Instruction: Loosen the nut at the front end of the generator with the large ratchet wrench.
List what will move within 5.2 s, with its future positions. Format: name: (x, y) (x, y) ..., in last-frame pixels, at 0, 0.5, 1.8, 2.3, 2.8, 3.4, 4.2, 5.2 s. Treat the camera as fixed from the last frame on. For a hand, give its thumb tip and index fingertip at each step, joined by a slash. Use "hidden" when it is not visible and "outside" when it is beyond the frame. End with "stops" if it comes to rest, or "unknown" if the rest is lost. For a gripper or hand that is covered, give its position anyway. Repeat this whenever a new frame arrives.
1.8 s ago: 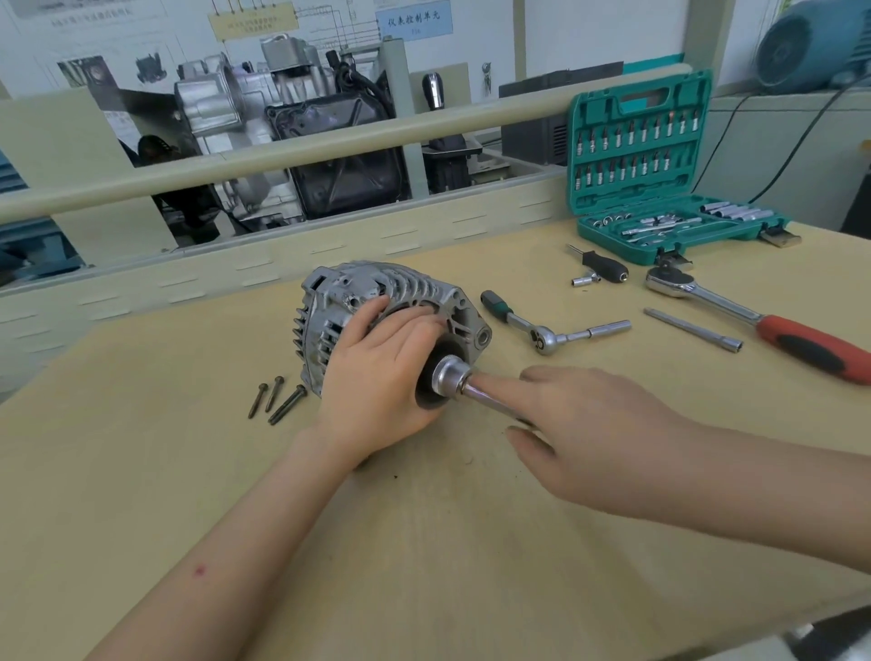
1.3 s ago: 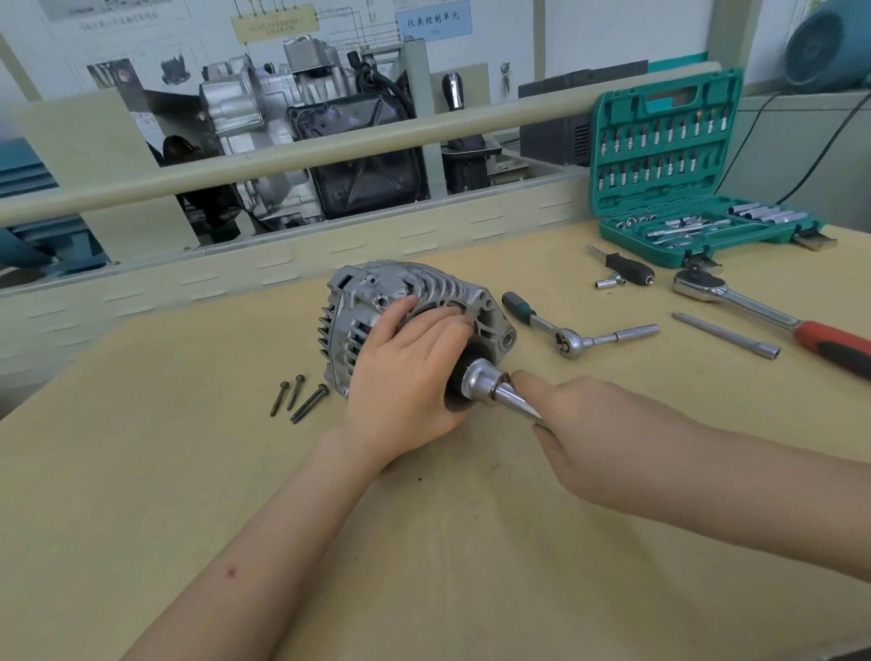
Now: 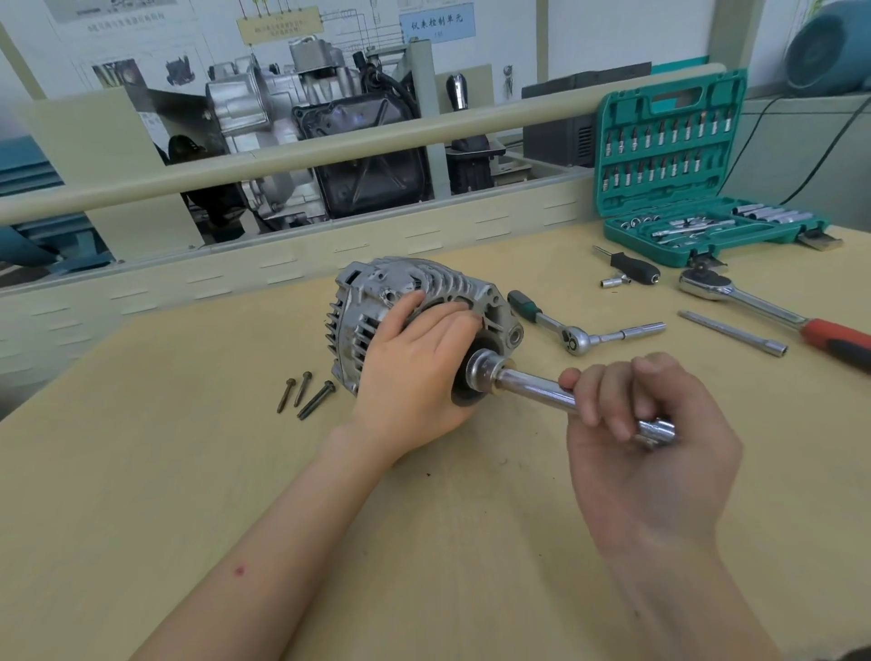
chrome socket with extension bar: (558, 397) hidden (624, 352) stops
left hand: (482, 372)/(469, 334) (478, 370)/(467, 333) (458, 390)/(464, 321) (460, 388)/(457, 325) (455, 383)/(448, 331) (470, 371)/(456, 324) (453, 374)/(452, 329) (447, 370)/(452, 331)

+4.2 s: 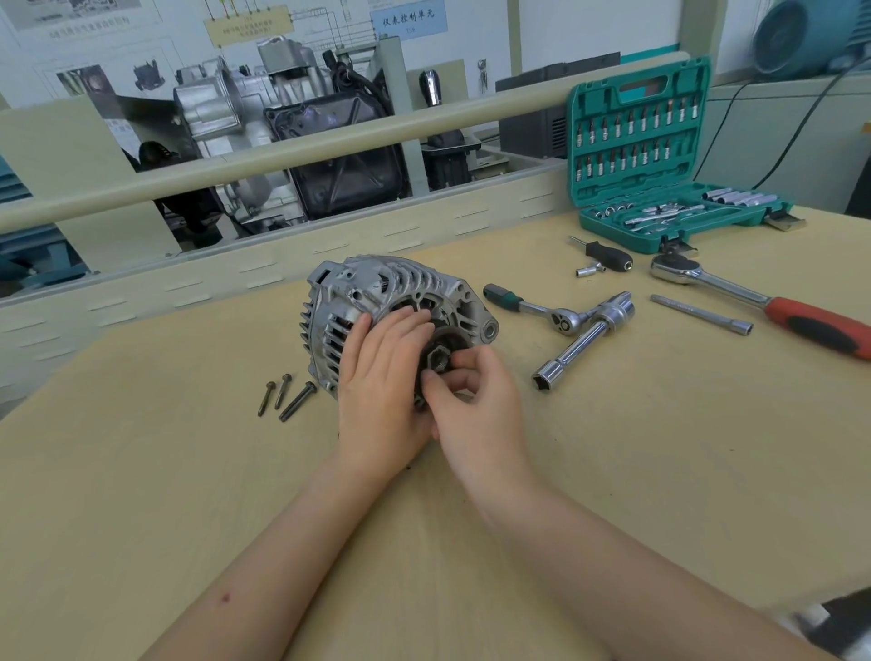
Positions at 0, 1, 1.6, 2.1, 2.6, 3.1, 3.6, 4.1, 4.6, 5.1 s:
chrome socket with extension bar: (585, 341) (585, 341) (585, 341) (585, 341) (580, 349) (559, 421) (530, 441) (522, 398) (517, 404) (516, 410)
left hand: (428, 368)/(424, 323) (421, 364)/(425, 325) (424, 369)/(426, 326) (435, 383)/(427, 327) (433, 383)/(421, 322) (439, 373)/(423, 314) (435, 375)/(423, 320) (435, 374)/(421, 319) (378, 298)/(309, 219) (334, 244)/(364, 293)
right hand: (417, 366)/(437, 362) (419, 361)/(437, 351) (421, 354)/(448, 349) (464, 373)/(457, 380) (567, 336)/(585, 316) (510, 404)/(491, 392) (465, 386)/(462, 403) (467, 371)/(490, 390) (440, 352)/(451, 393) (428, 357)/(457, 396)

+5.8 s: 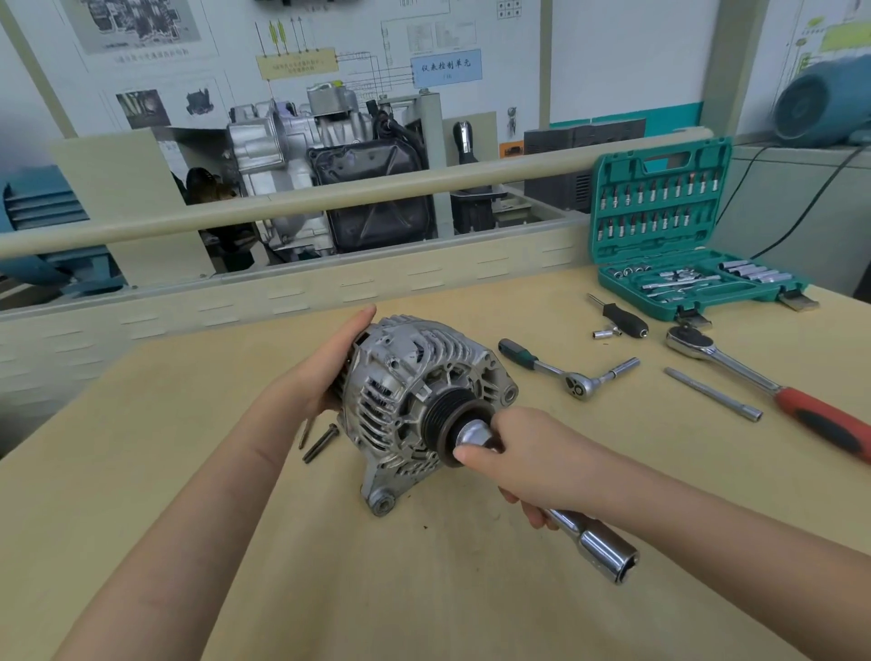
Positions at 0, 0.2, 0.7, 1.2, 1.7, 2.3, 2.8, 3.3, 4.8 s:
chrome socket with extension bar: (547, 507) (543, 501) (538, 494) (548, 497) (532, 495) (539, 496) (545, 500) (536, 495) (546, 522)
left hand: (378, 308)/(401, 347) (348, 317)/(356, 352) (367, 368)/(386, 365) (371, 374)/(386, 376) (369, 379)/(380, 384) (366, 371)/(384, 372) (369, 357)/(383, 359) (413, 429)/(466, 503) (465, 381)/(479, 400)
right hand: (450, 445)/(499, 473) (455, 440)/(494, 474) (457, 433)/(477, 469) (452, 439)/(489, 471) (450, 445)/(484, 443) (469, 440)/(484, 475) (463, 440)/(490, 462) (487, 481)/(469, 457) (529, 545)/(505, 512)

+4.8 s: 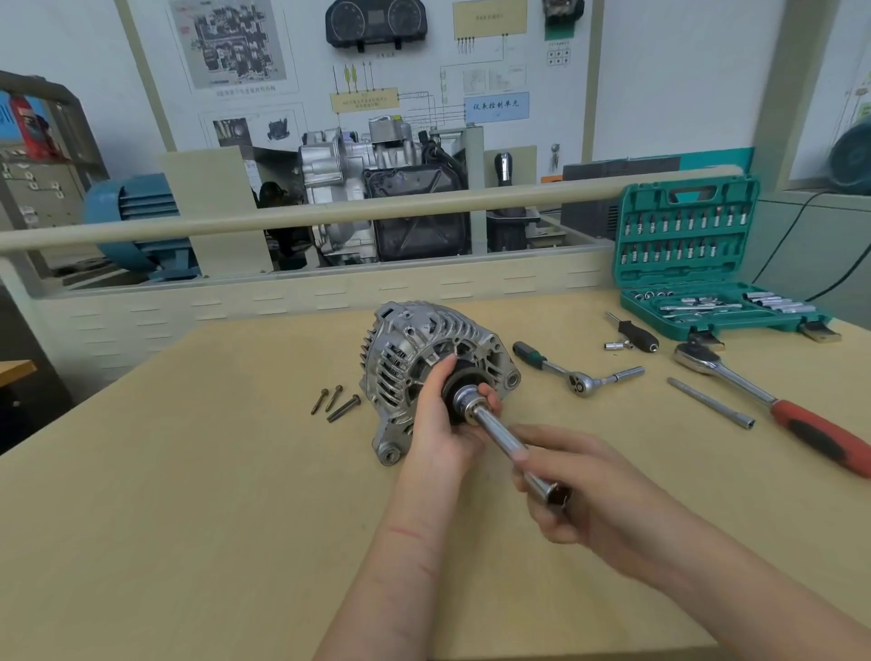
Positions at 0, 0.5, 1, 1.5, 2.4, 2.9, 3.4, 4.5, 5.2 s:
right hand: (498, 470)/(482, 446) (520, 457)/(491, 399) (526, 440)/(513, 451) (515, 451)/(495, 415) (487, 473)/(478, 426) (517, 459)/(472, 401) (517, 446)/(512, 432) (513, 463)/(486, 447) (509, 463)/(485, 445)

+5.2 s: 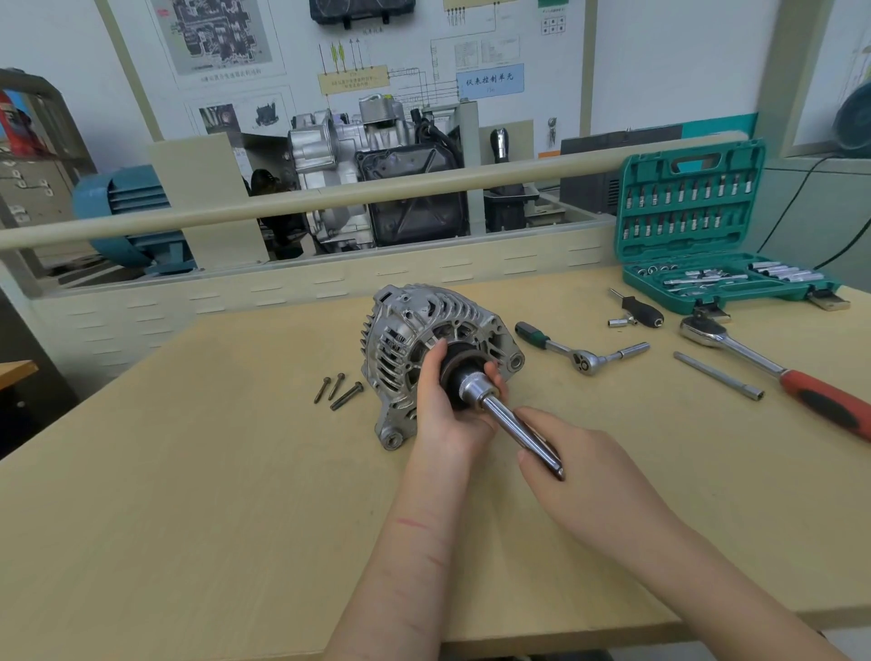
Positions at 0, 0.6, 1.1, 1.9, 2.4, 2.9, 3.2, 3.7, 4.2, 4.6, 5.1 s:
chrome socket with extension bar: (519, 429) (515, 428) (508, 419) (509, 416) (509, 418) (510, 419) (514, 443) (515, 444) (515, 448) (510, 446) (507, 448)
yellow-handled flathead screwdriver: hidden hidden hidden hidden hidden (851, 442) (851, 442) (799, 426) (686, 400) (687, 416) (653, 435)
left hand: (458, 332)/(483, 356) (456, 329)/(482, 354) (452, 341)/(493, 364) (457, 340)/(493, 365) (455, 340)/(491, 365) (454, 340)/(484, 362) (450, 344)/(489, 368) stops
right hand: (516, 445)/(491, 427) (514, 446)/(492, 423) (503, 429)/(481, 381) (520, 421)/(492, 372) (512, 418)/(479, 395) (513, 425)/(480, 387) (524, 445)/(504, 421) (775, 423)/(768, 414) (609, 382)/(609, 391) (622, 405)/(613, 405) (575, 414)/(581, 438)

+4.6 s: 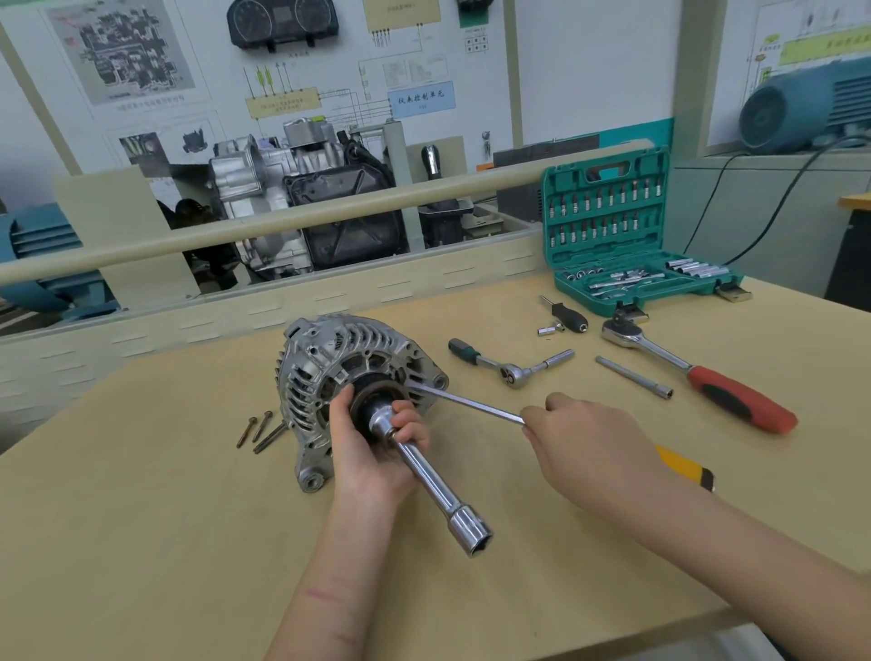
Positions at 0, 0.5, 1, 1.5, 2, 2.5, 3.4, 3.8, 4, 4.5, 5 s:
chrome socket with extension bar: (427, 476) (423, 478) (414, 483) (394, 497) (394, 499) (394, 502) (392, 500) (391, 500) (391, 502) (395, 502) (398, 501)
yellow-handled flathead screwdriver: (572, 435) (536, 460) (532, 447) (514, 493) (495, 478) (500, 489) (482, 503) (517, 480) (503, 481) (494, 476) (548, 481)
left hand: (358, 377)/(400, 400) (358, 379)/(397, 402) (355, 380)/(398, 408) (339, 388)/(380, 408) (340, 387)/(381, 414) (340, 388)/(380, 417) (339, 389)/(375, 417) (340, 387)/(378, 411) stops
right hand: (534, 420)/(528, 421) (491, 434)/(496, 459) (479, 441)/(475, 457) (456, 462)/(460, 470) (436, 452)/(431, 472) (433, 469)/(426, 480) (421, 478)/(418, 484) (447, 455)/(440, 469) (438, 457)/(428, 472) (433, 460)/(427, 474) (486, 443)/(474, 464)

